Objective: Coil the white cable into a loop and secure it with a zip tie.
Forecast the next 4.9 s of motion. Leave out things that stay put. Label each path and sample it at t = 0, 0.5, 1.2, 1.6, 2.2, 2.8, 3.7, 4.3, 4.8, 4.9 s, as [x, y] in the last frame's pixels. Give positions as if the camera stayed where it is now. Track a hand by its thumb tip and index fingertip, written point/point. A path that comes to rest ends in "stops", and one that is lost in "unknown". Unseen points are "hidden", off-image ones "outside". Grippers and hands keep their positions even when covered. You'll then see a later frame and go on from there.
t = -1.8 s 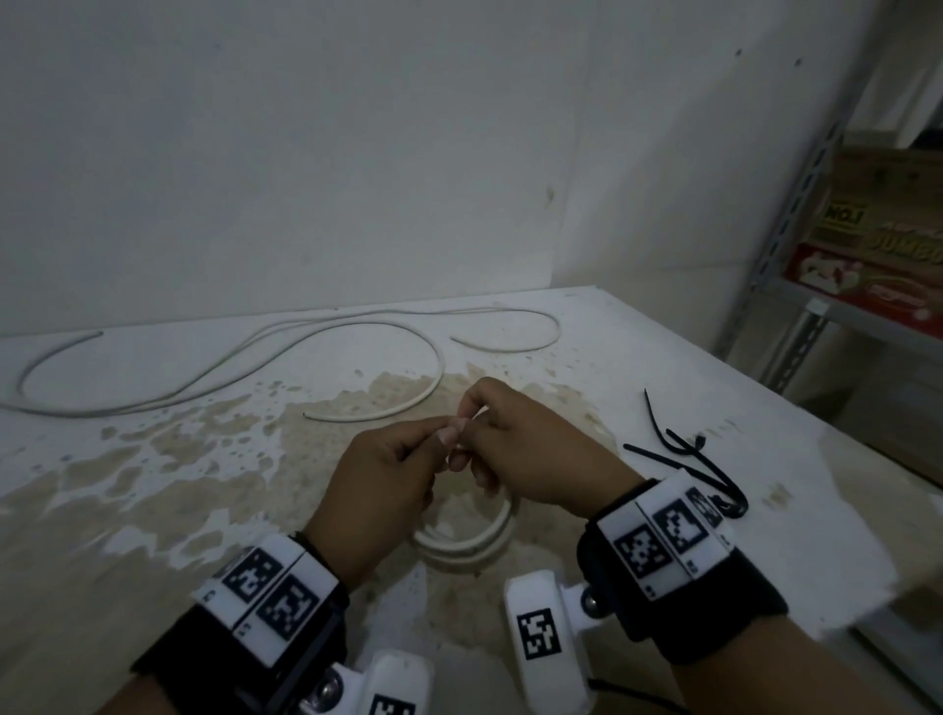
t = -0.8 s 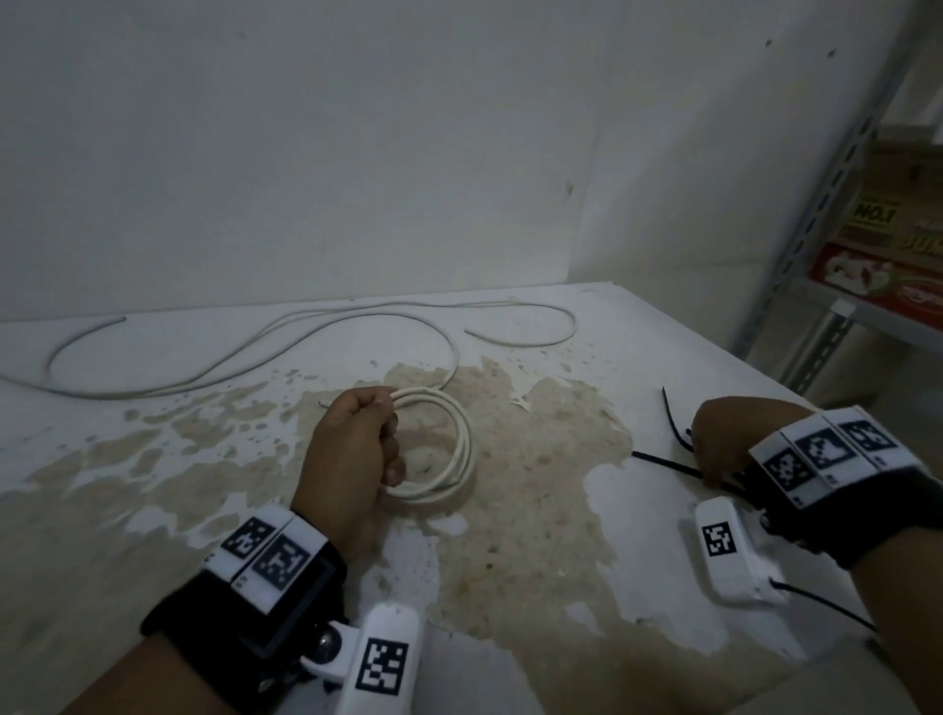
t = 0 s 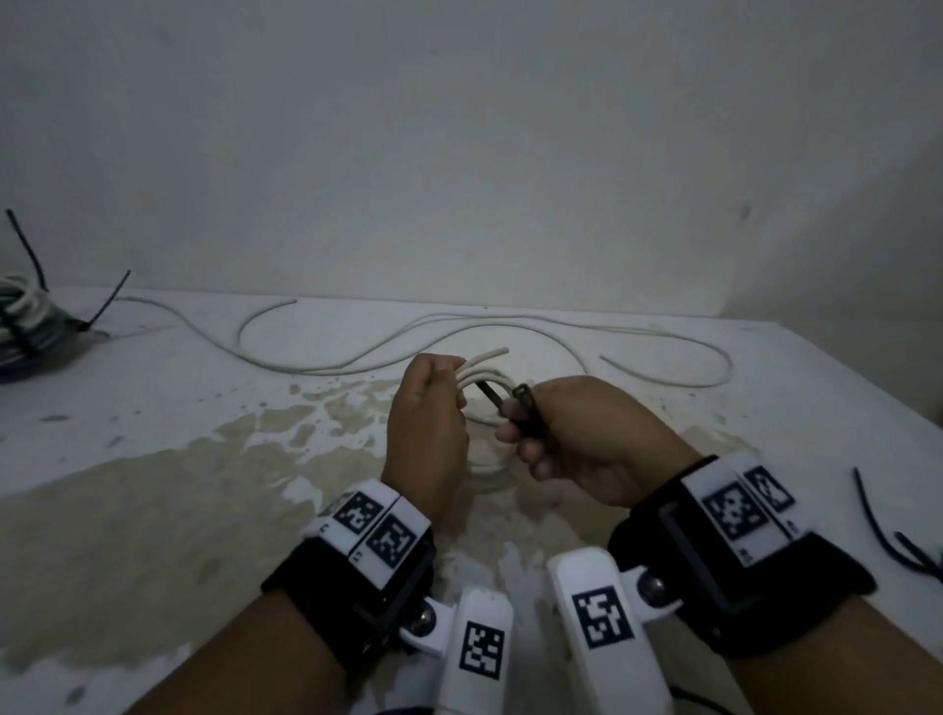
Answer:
coiled white cable: [483, 413] [477, 397] [462, 431] [476, 428] [482, 451] [483, 453] [487, 457] [498, 449] [508, 456] [511, 455]
black zip tie: [508, 407] [478, 389] [457, 394] [471, 395] [508, 411] [507, 415] [510, 421] [520, 414] [530, 398] [531, 389]
left hand: [442, 359]/[471, 367] [456, 370]/[467, 378] [435, 367]/[449, 352] [453, 361]/[468, 338] [478, 381]/[501, 377] [482, 383]/[506, 386] [489, 390]/[502, 407] [504, 386]/[512, 404] [508, 394]/[519, 409] [505, 382]/[522, 382]
right hand: [509, 405]/[502, 418] [471, 400]/[476, 401] [473, 407]/[461, 412] [489, 398]/[478, 388] [523, 371]/[512, 342] [522, 373]/[509, 349] [514, 383]/[496, 369] [510, 386]/[500, 397] [517, 384]/[508, 398] [522, 374]/[512, 383]

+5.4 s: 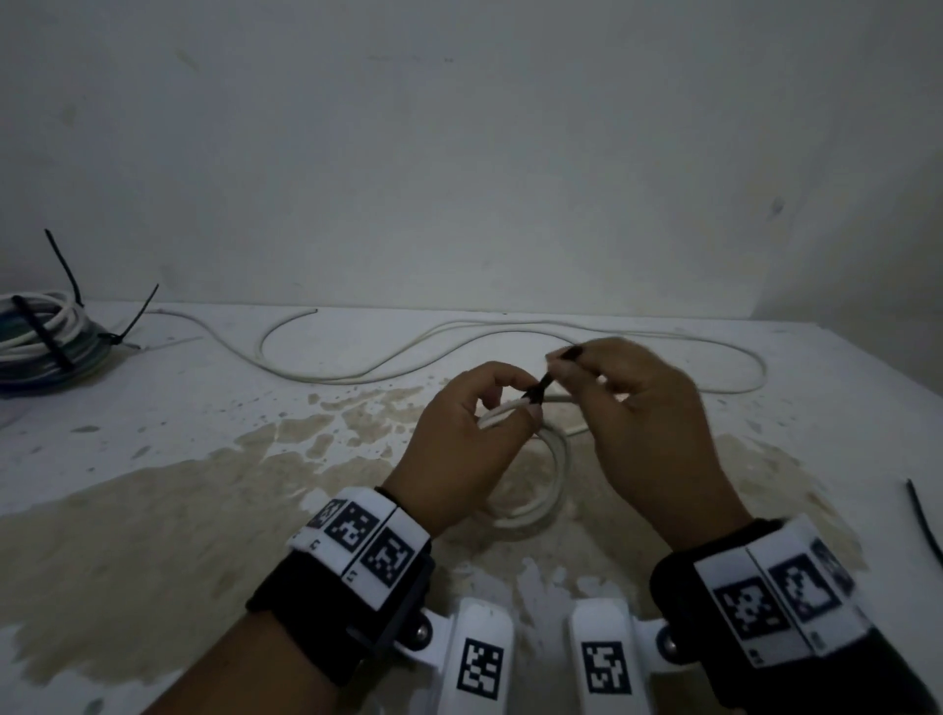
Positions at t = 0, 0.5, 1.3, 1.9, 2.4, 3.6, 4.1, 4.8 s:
coiled white cable: [523, 472] [527, 480] [519, 484] [269, 446] outside outside outside outside
black zip tie: [545, 383] [552, 390] [543, 387] [337, 360] outside outside outside outside
left hand: [542, 404]/[542, 394] [520, 409]/[535, 404] [524, 405]/[541, 408] [207, 401]/[221, 453] outside outside outside outside
right hand: [562, 360]/[546, 369] [540, 395]/[531, 399] [528, 389]/[527, 397] [314, 386]/[298, 382] outside outside outside [93, 322]/[163, 348]

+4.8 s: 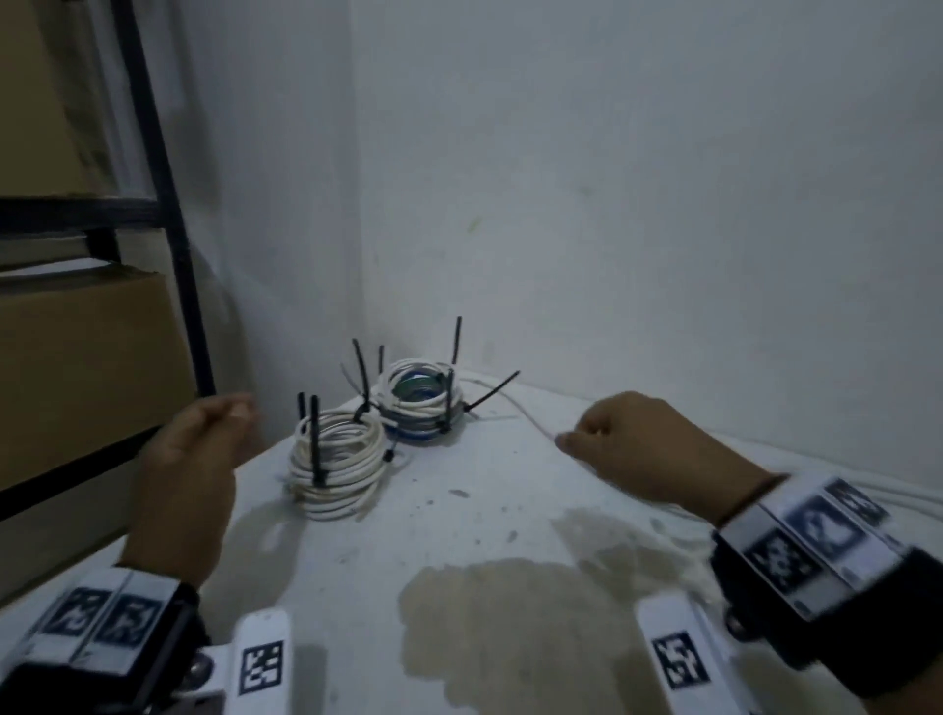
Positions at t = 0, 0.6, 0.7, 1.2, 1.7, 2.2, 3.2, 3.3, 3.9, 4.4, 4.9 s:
long white cable: hidden [850, 507] [861, 508] outside outside outside outside outside [933, 607] outside outside
left hand: [248, 397]/[260, 398] [782, 548]/[820, 553] [806, 566]/[834, 574] outside outside outside [619, 177]/[720, 145] [650, 143]/[746, 117] [834, 282]/[870, 335] [908, 451]/[928, 528] outside
right hand: [554, 430]/[601, 465] outside outside outside outside outside outside outside outside outside outside

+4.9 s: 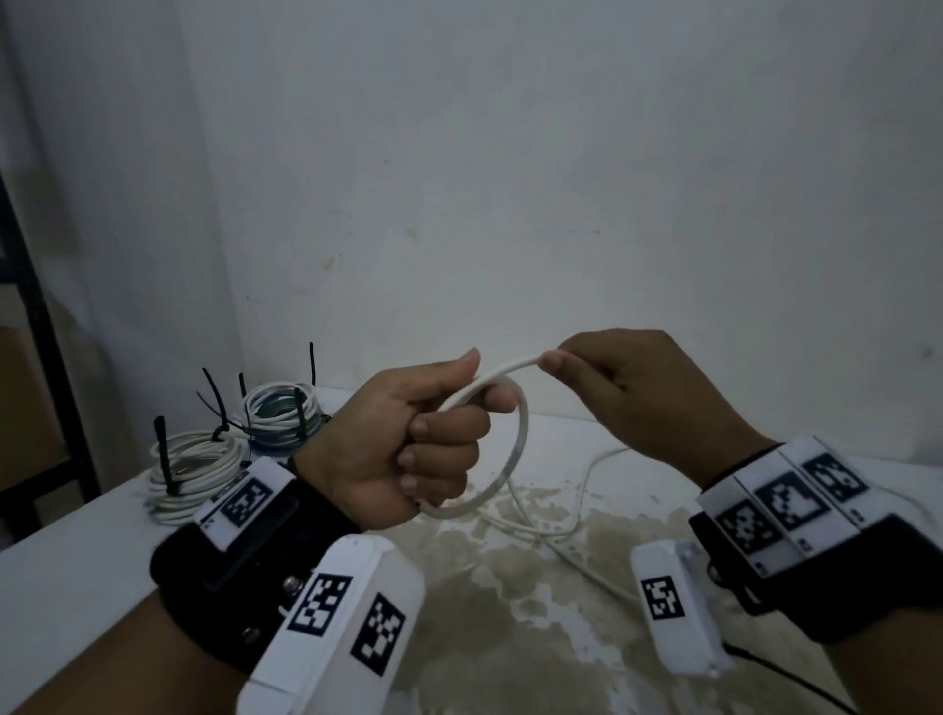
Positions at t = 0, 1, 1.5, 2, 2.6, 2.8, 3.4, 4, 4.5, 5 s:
long white cable: [508, 405] [316, 230] [338, 250] [416, 317] [415, 360] [409, 399] [414, 472] [427, 467] [436, 488] [450, 435]
left hand: [486, 352]/[512, 397] [194, 160]/[217, 181] [230, 175]/[257, 222] [346, 232]/[378, 277] [370, 276]/[403, 324] [384, 296]/[412, 337] [462, 408]/[434, 454] [454, 410]/[429, 444] [457, 381]/[455, 476] [437, 355]/[445, 388]
right hand: [547, 347]/[583, 391] [553, 279]/[552, 271] [533, 316]/[536, 327] [503, 438]/[523, 450] [547, 494]/[528, 478] [481, 521]/[490, 514] [431, 429]/[417, 427] [430, 425]/[435, 427] [450, 412]/[471, 443] [476, 380]/[451, 368]

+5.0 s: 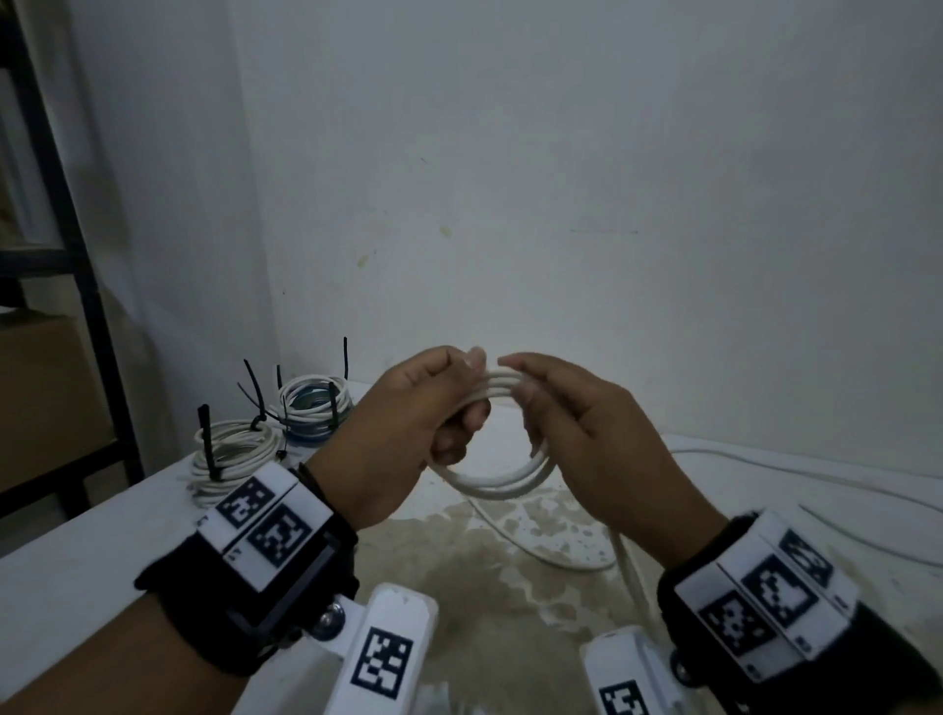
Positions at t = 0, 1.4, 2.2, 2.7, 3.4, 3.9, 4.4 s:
long white cable: [491, 435] [660, 322] [676, 446] [679, 539] [656, 540] [630, 510] [664, 541]
left hand: [481, 354]/[486, 387] [628, 486]/[627, 549] [575, 383]/[608, 370] [635, 470]/[680, 470] [640, 486]/[648, 509] [587, 463]/[605, 489] [602, 489]/[628, 510]
right hand: [518, 380]/[493, 368] [695, 257]/[657, 274] [742, 414]/[707, 415] [693, 487]/[700, 504] [710, 494]/[716, 446] [690, 499]/[657, 472] [698, 495]/[671, 506]

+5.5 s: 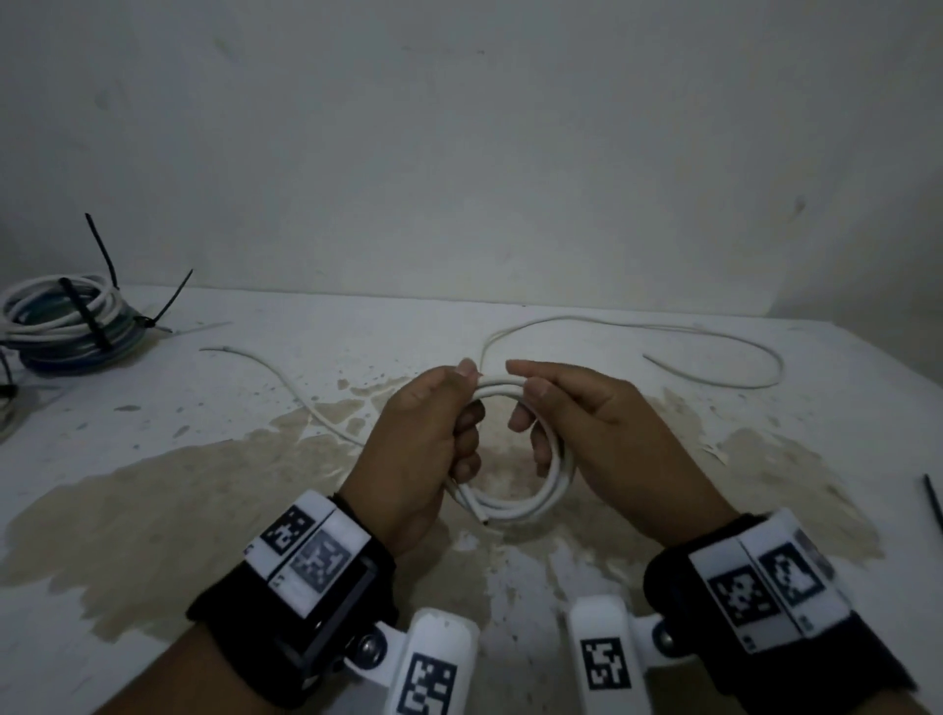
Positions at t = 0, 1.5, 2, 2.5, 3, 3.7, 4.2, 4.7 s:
long white cable: [508, 450] [697, 487] [628, 448] [623, 441] [593, 397] [562, 435] [544, 440] [563, 451]
black zip tie: hidden outside [808, 485] [839, 453] [596, 372] [528, 371] [526, 367] [583, 399]
black zip tie: hidden outside [775, 478] [778, 457] stops
left hand: [473, 363]/[483, 399] [647, 415]/[670, 423] [580, 389]/[595, 394] [575, 382]/[591, 386] [571, 354]/[581, 385] [536, 372]/[551, 371] [531, 368]/[550, 376] [565, 373]/[579, 369]
right hand: [530, 378]/[500, 372] outside [839, 494]/[833, 510] [857, 451]/[864, 486] [608, 385]/[599, 384] [582, 375]/[570, 397] [558, 389]/[565, 409] [598, 359]/[592, 330]

